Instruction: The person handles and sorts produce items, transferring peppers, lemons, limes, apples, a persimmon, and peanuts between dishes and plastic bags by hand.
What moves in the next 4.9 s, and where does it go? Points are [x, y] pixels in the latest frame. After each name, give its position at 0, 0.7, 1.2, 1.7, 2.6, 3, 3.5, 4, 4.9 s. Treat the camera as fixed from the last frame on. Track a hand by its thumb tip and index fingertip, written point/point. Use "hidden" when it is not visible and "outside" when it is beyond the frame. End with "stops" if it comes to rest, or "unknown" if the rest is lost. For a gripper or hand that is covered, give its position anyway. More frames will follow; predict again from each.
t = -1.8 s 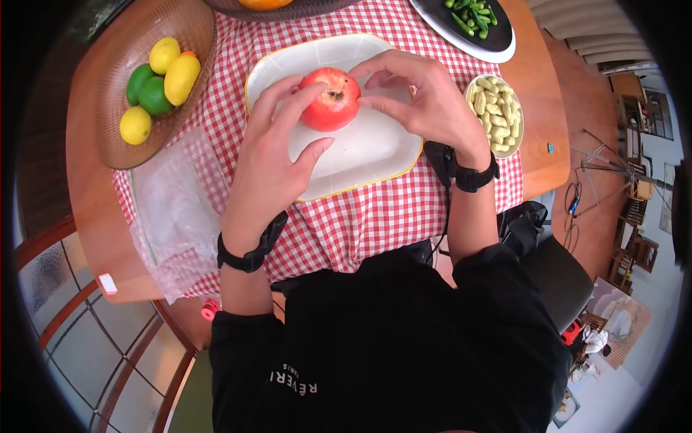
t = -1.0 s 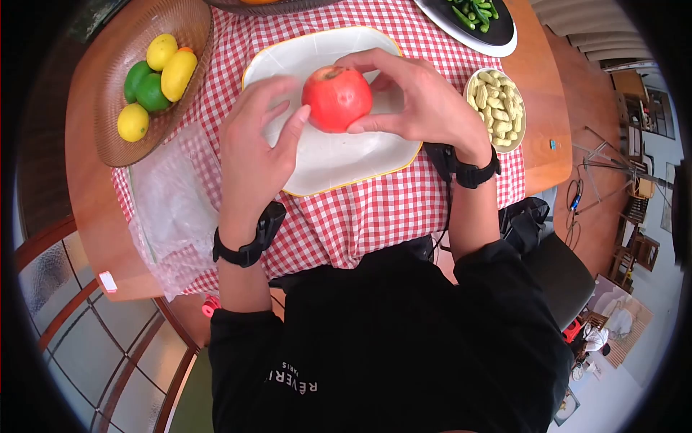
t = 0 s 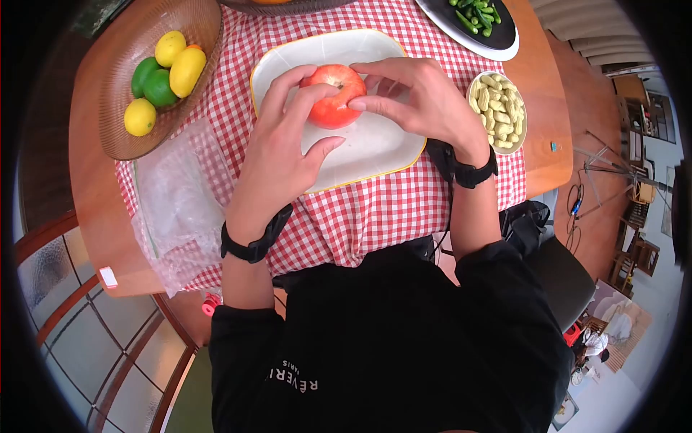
red apple: [333, 96] [338, 99] [352, 105] [334, 110] [341, 108] [346, 116] [340, 115] [337, 115] [353, 117]
left hand: [335, 133]/[333, 91] [334, 135]/[325, 73] [335, 133]/[328, 81] [330, 138]/[331, 80] [333, 143]/[342, 83] [336, 146]/[334, 88] [337, 148]/[339, 88] [337, 148]/[343, 93] [340, 154]/[335, 102]
right hand: [355, 111]/[353, 75] [357, 102]/[354, 71] [373, 122]/[354, 78] [362, 135]/[351, 85] [367, 139]/[344, 70] [359, 142]/[339, 76] [361, 142]/[346, 77] [359, 128]/[357, 89] [384, 123]/[361, 91]

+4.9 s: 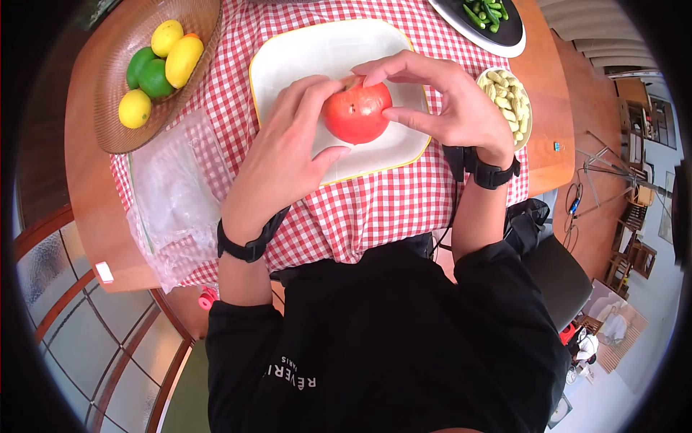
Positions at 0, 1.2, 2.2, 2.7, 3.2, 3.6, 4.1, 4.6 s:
red apple: [357, 109] [339, 103] [341, 104] [343, 102] [339, 86] [352, 98] stops
left hand: [343, 148]/[338, 93] [334, 136]/[335, 89] [336, 141]/[334, 88] [336, 138]/[334, 78] [320, 117]/[329, 74] [331, 119]/[328, 74] [338, 135]/[337, 73] [336, 136]/[335, 76]
right hand: [389, 117]/[367, 83] [376, 103]/[358, 76] [388, 86]/[354, 76] [365, 113]/[355, 73] [388, 92]/[365, 62] [370, 107]/[359, 57] [367, 134]/[349, 69] [370, 113]/[354, 64]

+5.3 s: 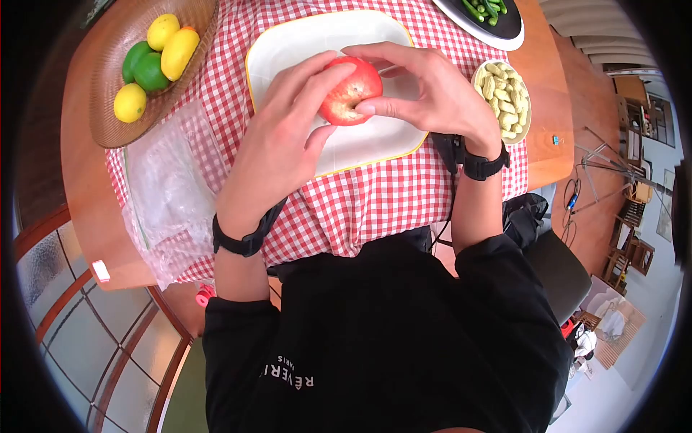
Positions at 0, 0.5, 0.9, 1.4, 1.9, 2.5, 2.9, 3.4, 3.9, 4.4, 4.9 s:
left hand: [342, 130]/[346, 65] [338, 128]/[338, 59] [335, 135]/[341, 62] [336, 128]/[333, 60] [350, 143]/[344, 71] [339, 136]/[339, 64] [337, 132]/[341, 61] [335, 131]/[341, 67] [336, 134]/[337, 65] [336, 135]/[337, 68] [331, 129]/[330, 64]
right hand: [359, 117]/[351, 59] [364, 106]/[353, 55] [367, 124]/[350, 73] [369, 99]/[351, 59] [365, 117]/[351, 64] [368, 123]/[349, 64] [359, 125]/[347, 62] [359, 134]/[349, 59] [362, 132]/[343, 53] [366, 133]/[343, 54] [362, 125]/[345, 53]

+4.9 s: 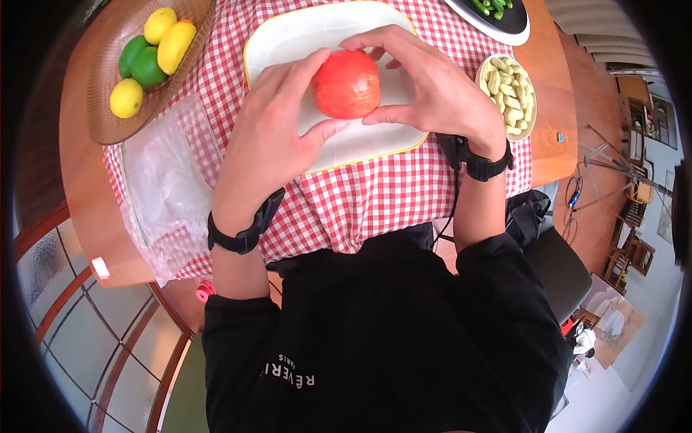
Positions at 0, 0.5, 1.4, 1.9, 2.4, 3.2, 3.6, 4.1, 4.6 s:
red apple: [346, 84] [346, 81] [344, 85] [341, 81] [345, 83] [392, 39] [438, 26] [408, 44] [192, 162]
clear plastic zip bag: [170, 175] [170, 175] [170, 175] [170, 175] [170, 175] [170, 175] [168, 182] [170, 188] [169, 193]
left hand: [332, 122]/[332, 55] [330, 116]/[326, 52] [334, 117]/[329, 55] [331, 118]/[324, 54] [332, 116]/[326, 50] [248, 129]/[240, 109] [208, 193]/[194, 190] [178, 199]/[171, 208] [165, 216]/[144, 182]
right hand: [365, 119]/[347, 43] [365, 118]/[344, 41] [368, 113]/[353, 46] [366, 110]/[354, 47] [361, 108]/[353, 37] [405, 76]/outside [430, 71]/[485, 2] [409, 88]/[440, 12] [185, 208]/[189, 141]

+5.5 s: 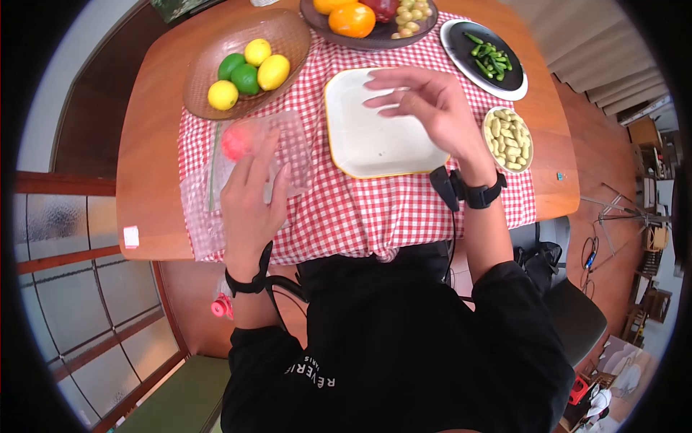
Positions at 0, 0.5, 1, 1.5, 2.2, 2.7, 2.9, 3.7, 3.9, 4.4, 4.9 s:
orange persimmon: [351, 19] [351, 19] [356, 18] [346, 19] [398, 114] [394, 128] [387, 120] [392, 121] [390, 119] [392, 127] [393, 127]
left hand: [283, 170]/[278, 134] [346, 103]/[340, 70] [366, 27]/[345, 7] [362, 29]/[338, 3] [395, 130]/[406, 96] [391, 145]/[391, 101] [384, 137]/[392, 94] [389, 137]/[388, 91] [383, 137]/[381, 94] [392, 144]/[385, 96] [389, 144]/[397, 96]
right hand: [401, 98]/[373, 78] [437, 37]/[430, 31] [481, 74]/[473, 74] [477, 86]/[474, 86] [432, 92]/[424, 85] [409, 125]/[403, 102] [407, 120]/[401, 93] [402, 128]/[397, 95] [402, 122]/[397, 89] [411, 128]/[399, 98] [409, 125]/[400, 94]

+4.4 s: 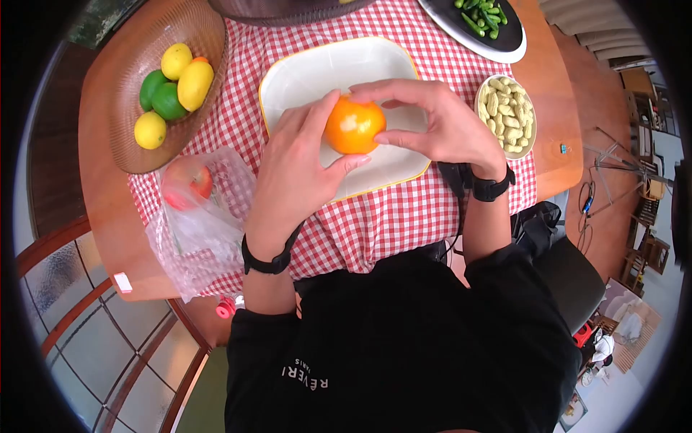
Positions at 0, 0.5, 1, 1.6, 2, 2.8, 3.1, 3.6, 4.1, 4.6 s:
orange persimmon: [355, 124] [358, 123] [361, 120] [361, 129] [363, 127] [360, 123] [352, 122] [357, 121] [362, 122] [335, 121]
left hand: [356, 156]/[337, 93] [353, 157]/[353, 93] [346, 153]/[353, 92] [356, 162]/[349, 104] [356, 158]/[348, 97] [347, 149]/[341, 95] [350, 147]/[344, 92] [344, 152]/[341, 99] [349, 155]/[351, 98] [344, 147]/[319, 90]

